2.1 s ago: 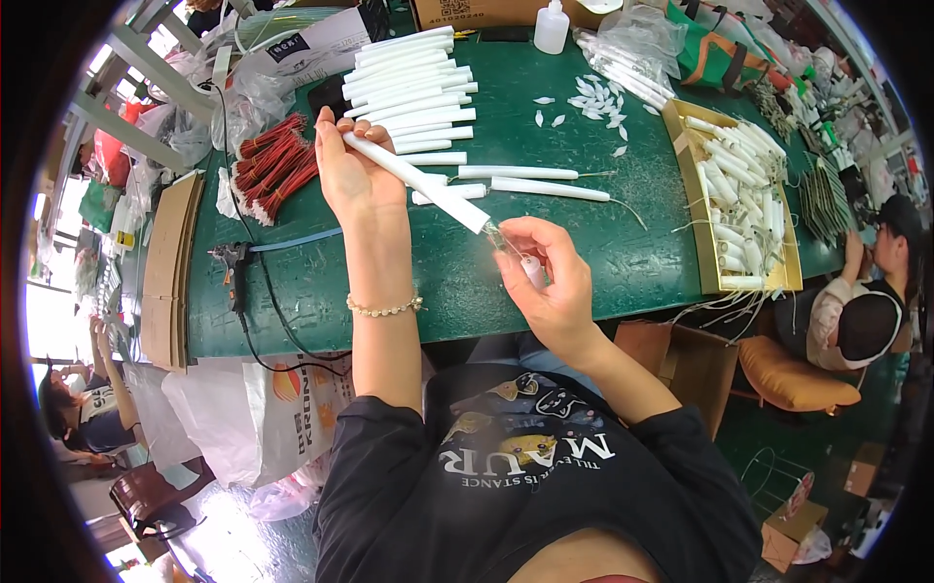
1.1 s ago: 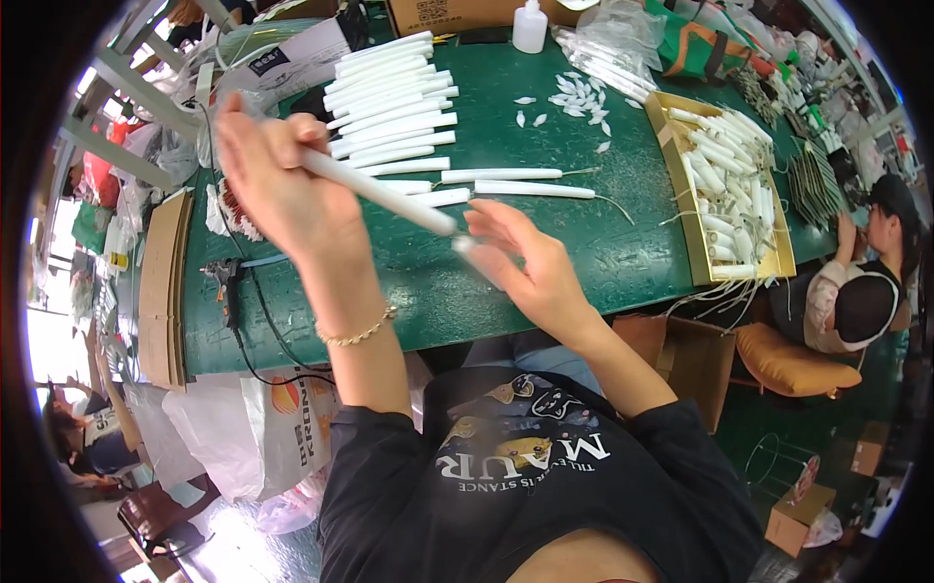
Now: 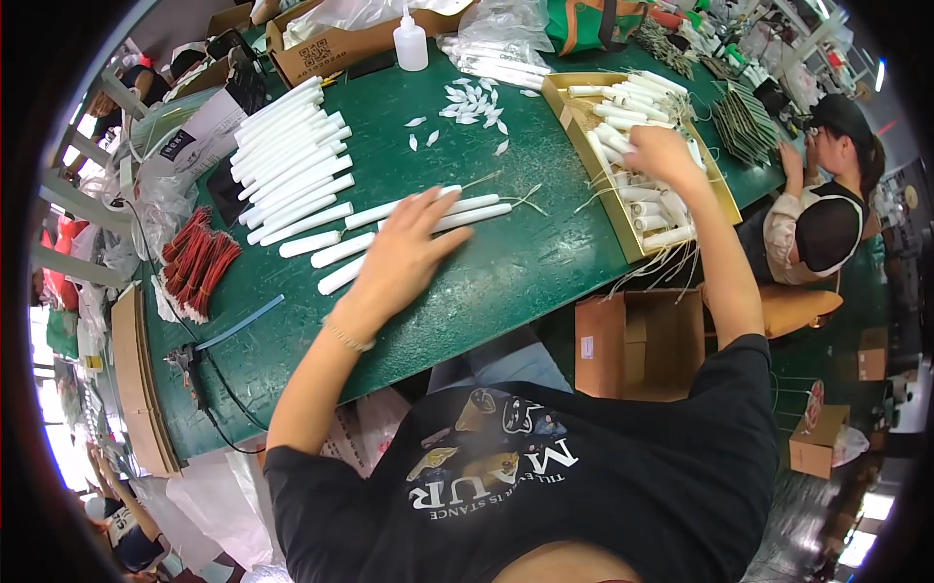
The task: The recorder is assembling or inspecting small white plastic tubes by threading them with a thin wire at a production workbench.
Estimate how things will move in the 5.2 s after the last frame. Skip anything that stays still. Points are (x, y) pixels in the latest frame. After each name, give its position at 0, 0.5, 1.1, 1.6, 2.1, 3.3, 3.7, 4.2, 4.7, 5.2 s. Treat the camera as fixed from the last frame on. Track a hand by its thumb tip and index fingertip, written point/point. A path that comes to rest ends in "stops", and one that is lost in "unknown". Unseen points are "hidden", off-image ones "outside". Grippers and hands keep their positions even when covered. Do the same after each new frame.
long white tapered tube: (306, 223) (306, 223) (306, 223) (306, 223) (300, 224) (378, 324) (378, 307) (392, 304) (389, 308) (387, 323)
short white cylinder with wires: hidden (574, 90) (513, 309) (565, 260) (579, 281) (533, 237) (548, 233) (516, 250) (510, 256) (504, 283)
left hand: (445, 245)/(466, 227) (433, 258)/(448, 244) (452, 277)/(463, 277) (367, 290)/(369, 292) (333, 208)/(331, 201) (381, 305)/(395, 281) (377, 310)/(392, 291) (400, 305)/(399, 289) (411, 305)/(407, 287) (428, 321)/(412, 302)
right hand: (630, 152)/(640, 140) (597, 128)/(582, 120) (480, 286)/(461, 257) (523, 260)/(524, 260) (537, 237)/(538, 246) (560, 133)/(530, 134) (500, 212)/(488, 212) (466, 269)/(455, 263) (463, 273)/(453, 268) (471, 306)/(444, 273)

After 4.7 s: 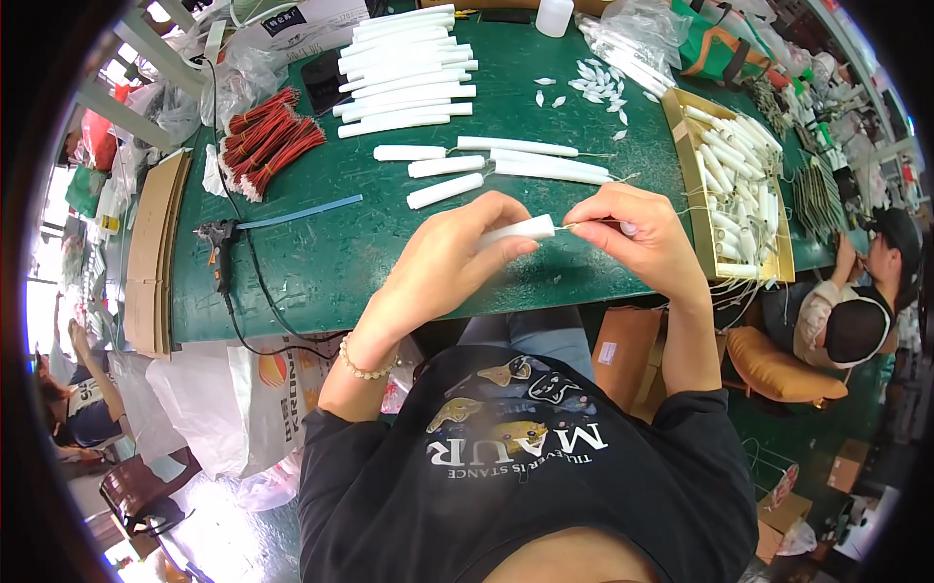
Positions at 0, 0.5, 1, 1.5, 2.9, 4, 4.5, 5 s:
long white tapered tube: (496, 238) (480, 253) (510, 170) (474, 169) (547, 185) stops
short white cylinder with wires: (630, 229) (610, 253) (614, 260) hidden (439, 194) stops
long white tapered tube: (394, 124) (394, 124) (394, 124) (394, 124) (394, 124) (394, 124) (407, 116) (389, 142)
short white cylinder with wires: hidden hidden hidden hidden (676, 159) (628, 287) (633, 266) (664, 235)
left hand: (527, 240)/(522, 223) (531, 263)/(518, 240) (467, 217)/(464, 217) (484, 21)/(532, 44) (530, 160)/(567, 173) (451, 125)/(459, 122) (401, 120)/(395, 113) (366, 125)/(327, 116)
right hand: (584, 229)/(577, 220) (573, 263)/(560, 223) (578, 217)/(569, 206) (503, 209)/(497, 175) (701, 179)/(705, 161) (624, 212)/(620, 215) (629, 189)/(628, 186) (697, 147)/(692, 137)

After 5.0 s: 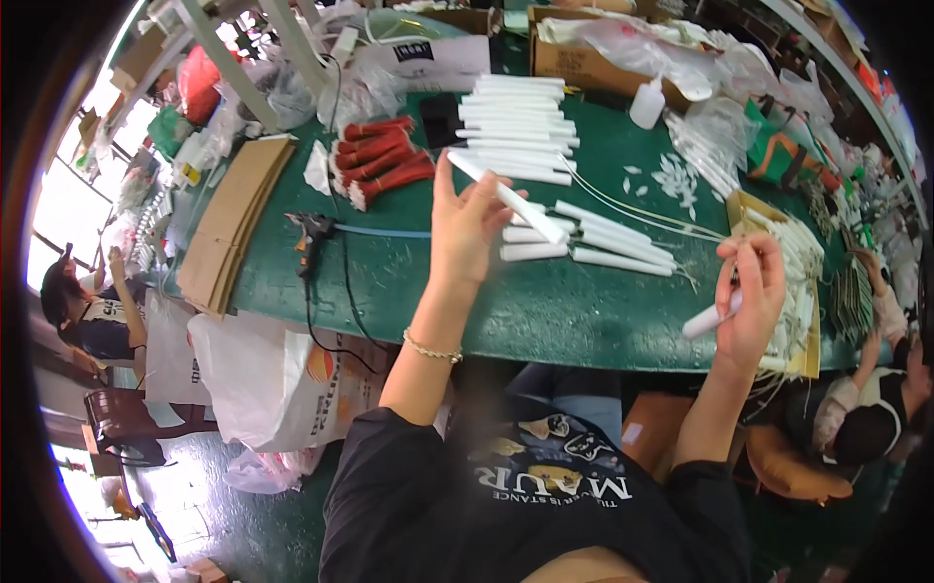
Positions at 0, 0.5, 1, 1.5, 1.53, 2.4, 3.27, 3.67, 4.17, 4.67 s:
long white tapered tube: (506, 195) (500, 199) (496, 196) (518, 201) (522, 202) (522, 218) (524, 225) (530, 233) (534, 247) (522, 241)
short white cylinder with wires: (712, 315) (712, 322) (707, 315) (632, 326) (629, 326) (610, 354) (606, 361) (605, 362) (601, 351) (603, 343)
left hand: (491, 176)/(451, 155) (470, 180)/(459, 174) (467, 179)/(459, 175) (490, 183)/(485, 178) (494, 185)/(490, 180) (475, 193)/(505, 175) (474, 186)/(510, 186) (480, 189)/(517, 178) (473, 178)/(482, 171) (450, 175)/(457, 170)
right hand: (748, 246)/(745, 237) (757, 256)/(750, 244) (749, 244)/(745, 233) (629, 260)/(629, 247) (625, 260)/(625, 249) (578, 300)/(570, 308) (575, 306)/(569, 316) (576, 304)/(570, 314) (575, 306)/(569, 277) (575, 312)/(573, 266)

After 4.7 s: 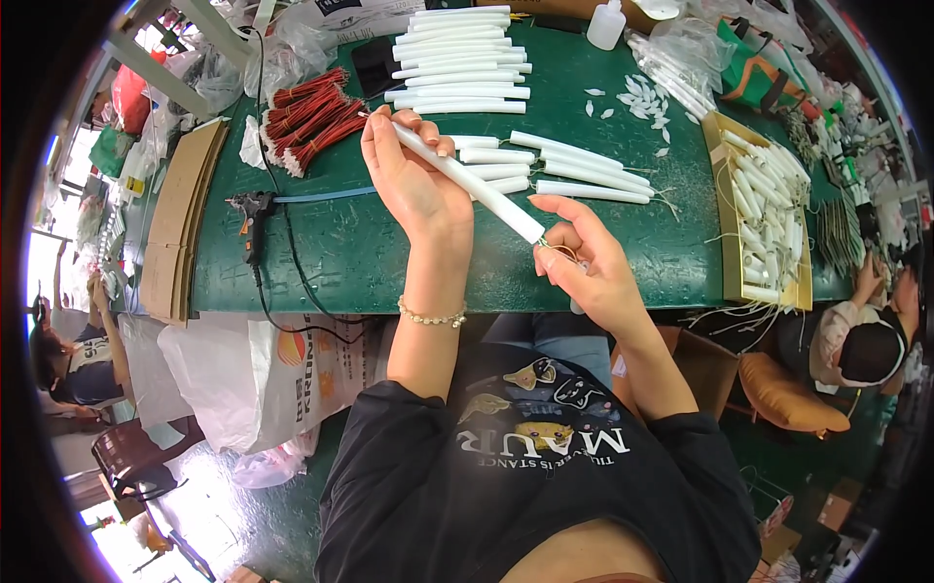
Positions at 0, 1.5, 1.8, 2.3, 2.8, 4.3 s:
long white tapered tube: (470, 181) (618, 244) (613, 246) (625, 248) hidden (582, 197)
short white cylinder with wires: (579, 294) (536, 244) (536, 244) (536, 244) hidden (502, 186)
short white cylinder with wires: (470, 143) (470, 143) (470, 143) (470, 143) (470, 143) (489, 134)
left hand: (377, 119)/(385, 112) (707, 276)/(718, 269) (680, 273)/(688, 267) (581, 260)/(590, 244) (553, 230)/(552, 229) (494, 205)/(479, 127)
right hand: (543, 255)/(535, 202) (732, 260)/(720, 234) (699, 246)/(693, 236) (644, 260)/(653, 234) unknown

